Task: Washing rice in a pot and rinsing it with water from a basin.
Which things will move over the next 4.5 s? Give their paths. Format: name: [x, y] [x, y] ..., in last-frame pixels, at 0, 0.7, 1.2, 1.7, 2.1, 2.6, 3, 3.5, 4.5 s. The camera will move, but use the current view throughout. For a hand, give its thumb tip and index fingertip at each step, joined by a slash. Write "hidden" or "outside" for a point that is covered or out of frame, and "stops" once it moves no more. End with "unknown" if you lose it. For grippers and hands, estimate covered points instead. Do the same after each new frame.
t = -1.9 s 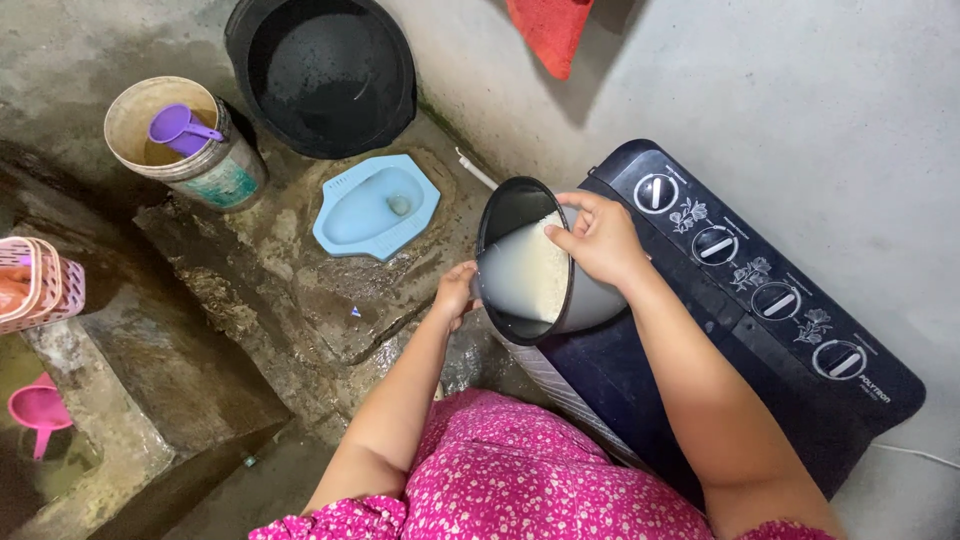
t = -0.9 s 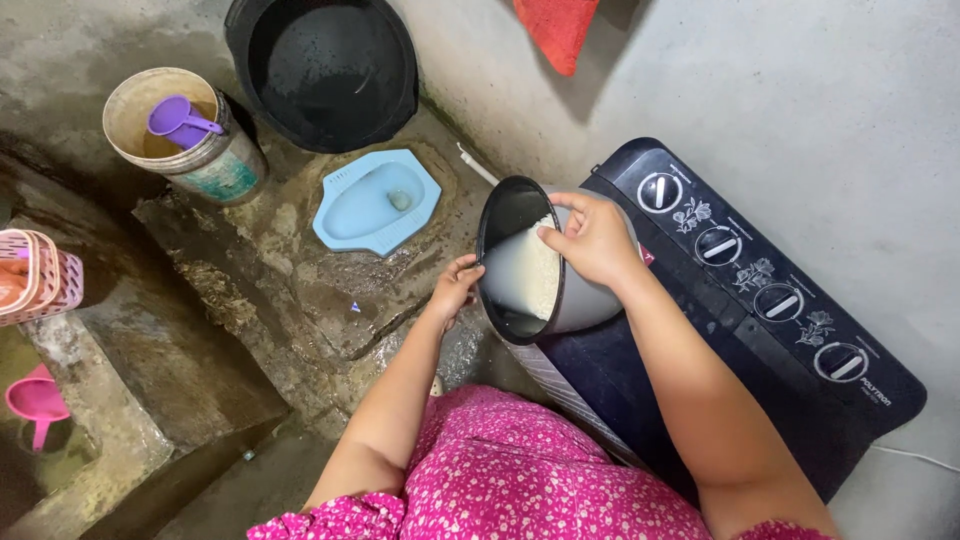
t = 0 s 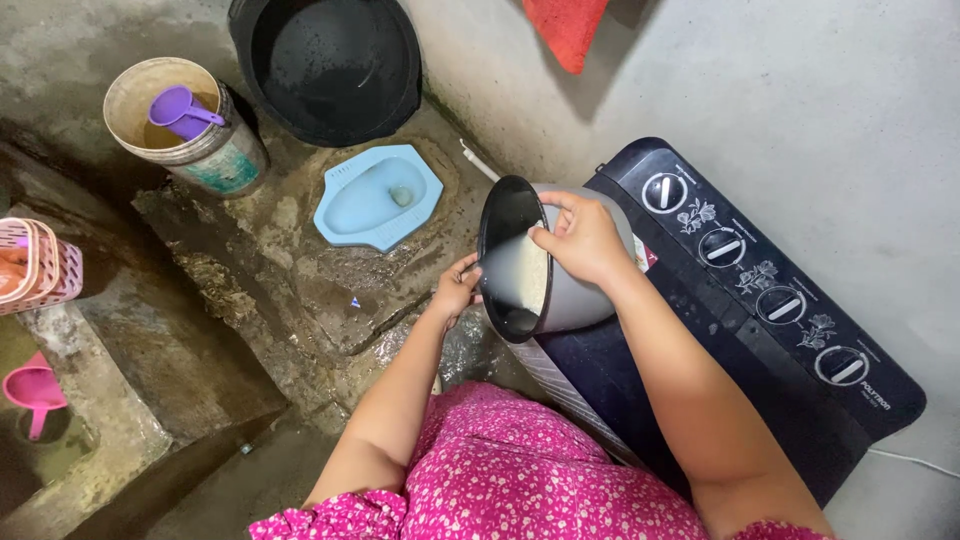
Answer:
grey and black rice cooker pot with rice: [550, 260] [546, 258] [546, 256] [546, 257] [545, 257] [535, 237] [414, 286] [274, 394] [120, 528]
left hand: [480, 270]/[481, 254] [488, 276]/[479, 256] [481, 270]/[482, 270] [476, 275]/[479, 274] [478, 274]/[479, 274] [464, 253]/[461, 249] [331, 311]/[328, 308] [207, 465]/[200, 461] outside
right hand: [533, 234]/[540, 202] [525, 234]/[532, 202] [521, 233]/[528, 203] [520, 234]/[524, 203] [518, 233]/[523, 202] [586, 207]/[586, 181] [472, 242]/[466, 219] [308, 328]/[292, 312] [164, 443]/[126, 441]

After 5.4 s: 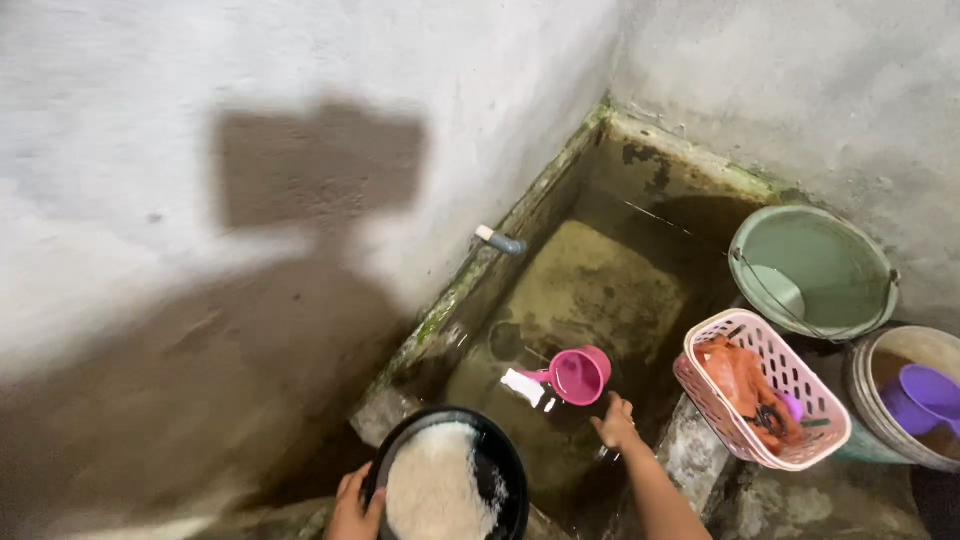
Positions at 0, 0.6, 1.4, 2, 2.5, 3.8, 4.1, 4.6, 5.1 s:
grey and black rice cooker pot with rice: [447, 483] [436, 447] [430, 442] [433, 423] [462, 434] [497, 460] [497, 455] [476, 455] [477, 451]
pink plastic water dipper: [578, 375] [578, 375] [549, 280] [535, 294] [516, 299] [476, 412] [459, 420] [649, 438] [684, 462]
left hand: [381, 488]/[368, 461] [370, 420]/[369, 402] [364, 432]/[360, 413] [368, 410]/[362, 392] [396, 412]/[391, 384] [440, 443]/[436, 405] [437, 449]/[429, 404] [437, 456]/[413, 409] [424, 443]/[413, 406]
right hand: [586, 417]/[605, 388] [552, 363]/[563, 375] [570, 319]/[576, 296] [541, 345]/[545, 345] [520, 365]/[519, 352] [534, 453]/[544, 442] [529, 459]/[532, 448] [655, 490]/[667, 462] [681, 518]/[697, 495]

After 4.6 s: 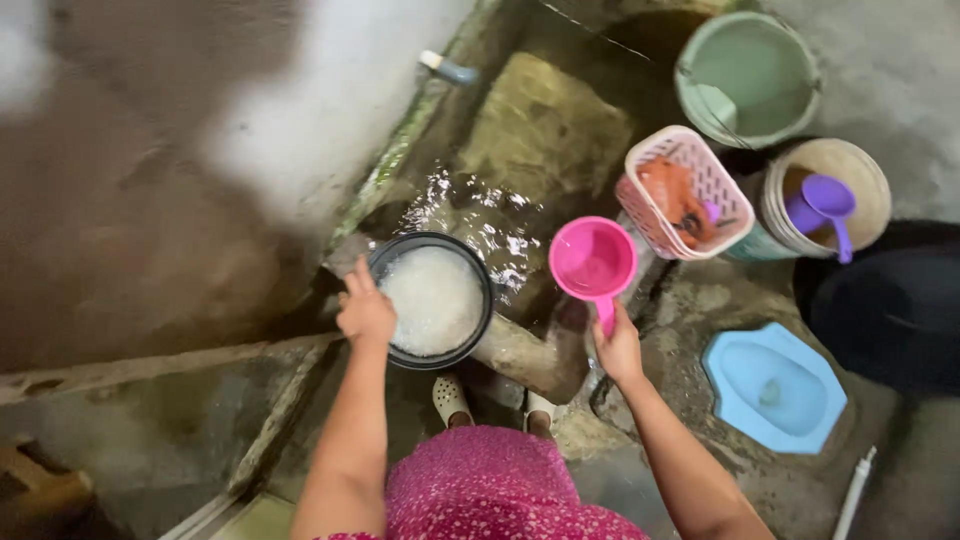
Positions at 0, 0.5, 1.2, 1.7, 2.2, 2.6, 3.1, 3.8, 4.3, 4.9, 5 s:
grey and black rice cooker pot with rice: [427, 300] [427, 297] [445, 298] [449, 312] [676, 455] outside outside outside outside outside outside
pink plastic water dipper: [593, 260] [620, 287] [606, 300] stops
left hand: [387, 302]/[357, 257] [372, 291]/[357, 255] [382, 293]/[377, 260] [385, 284]/[384, 263] [646, 389]/[660, 366] outside outside outside outside outside outside
right hand: [595, 319]/[609, 294] [616, 342]/[632, 323] [505, 320]/[530, 301] [498, 356]/[513, 313] outside/[768, 522] outside outside outside outside outside outside

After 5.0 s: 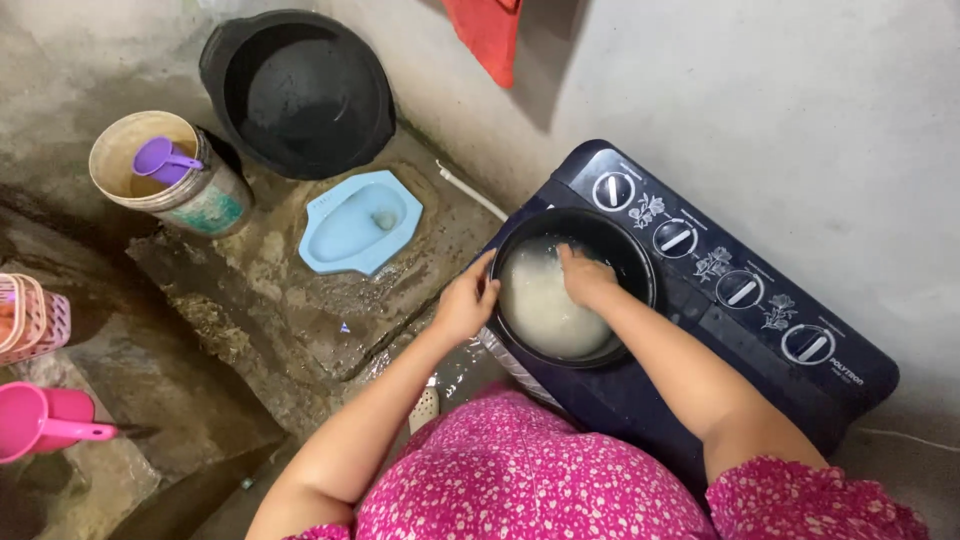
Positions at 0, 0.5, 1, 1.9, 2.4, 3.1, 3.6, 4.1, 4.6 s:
left hand: [497, 288]/[490, 255] [499, 266]/[495, 232] [487, 278]/[489, 230] [492, 266]/[484, 233] stops
right hand: [574, 283]/[567, 256] [557, 330]/[521, 288] [517, 296]/[539, 300] [513, 320]/[508, 318] [556, 271]/[545, 234] [535, 332]/[526, 310] [548, 270]/[532, 259] [526, 325]/[528, 308] [535, 282]/[526, 269]

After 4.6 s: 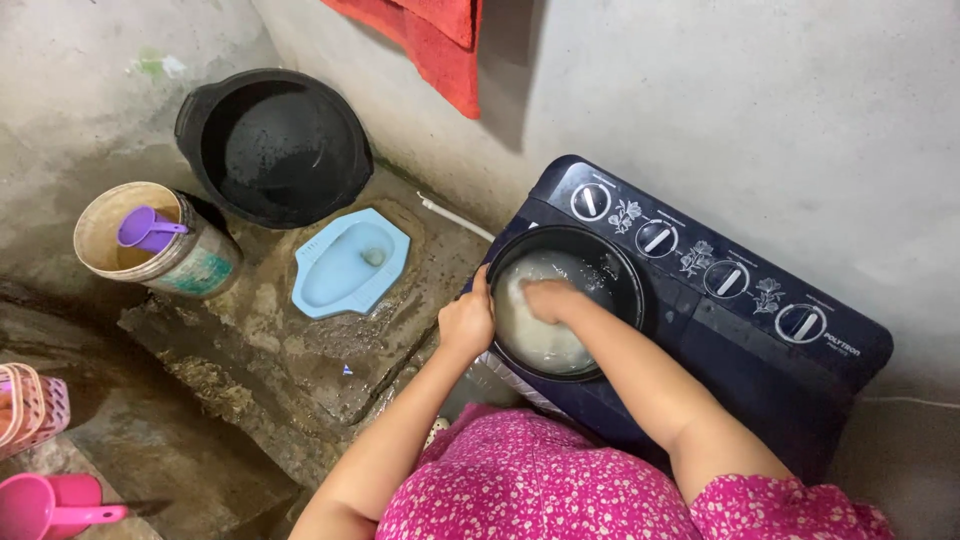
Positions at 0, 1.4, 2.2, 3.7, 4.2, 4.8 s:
right hand: [537, 301]/[527, 290] [540, 318]/[538, 278] [514, 306]/[528, 314] [573, 325]/[565, 287] [516, 352]/[509, 330] [540, 313]/[518, 272]

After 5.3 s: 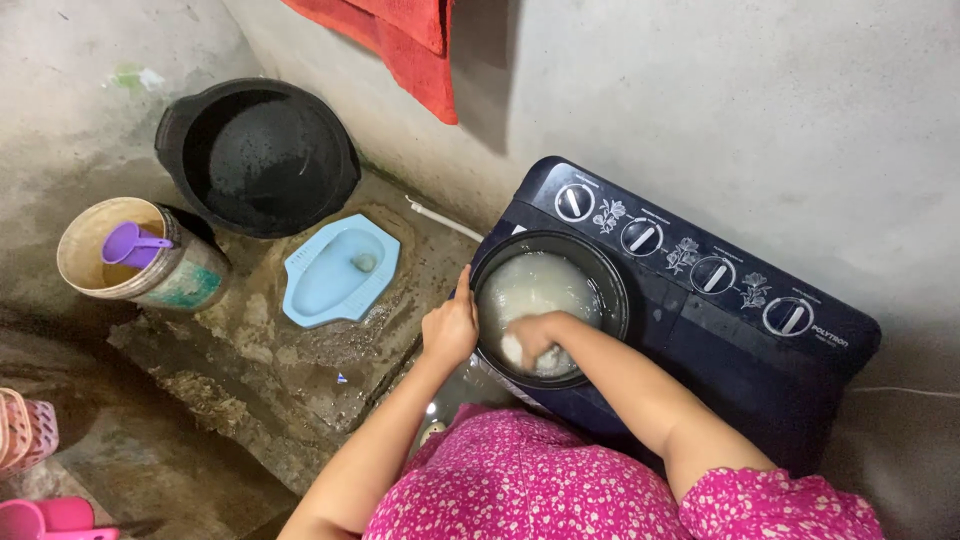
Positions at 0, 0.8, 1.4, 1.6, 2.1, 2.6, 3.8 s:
right hand: [537, 377]/[507, 342] [536, 316]/[545, 293] [503, 344]/[505, 327] [501, 306]/[512, 302] [538, 352]/[497, 309] [512, 344]/[518, 331] [495, 350]/[498, 335]

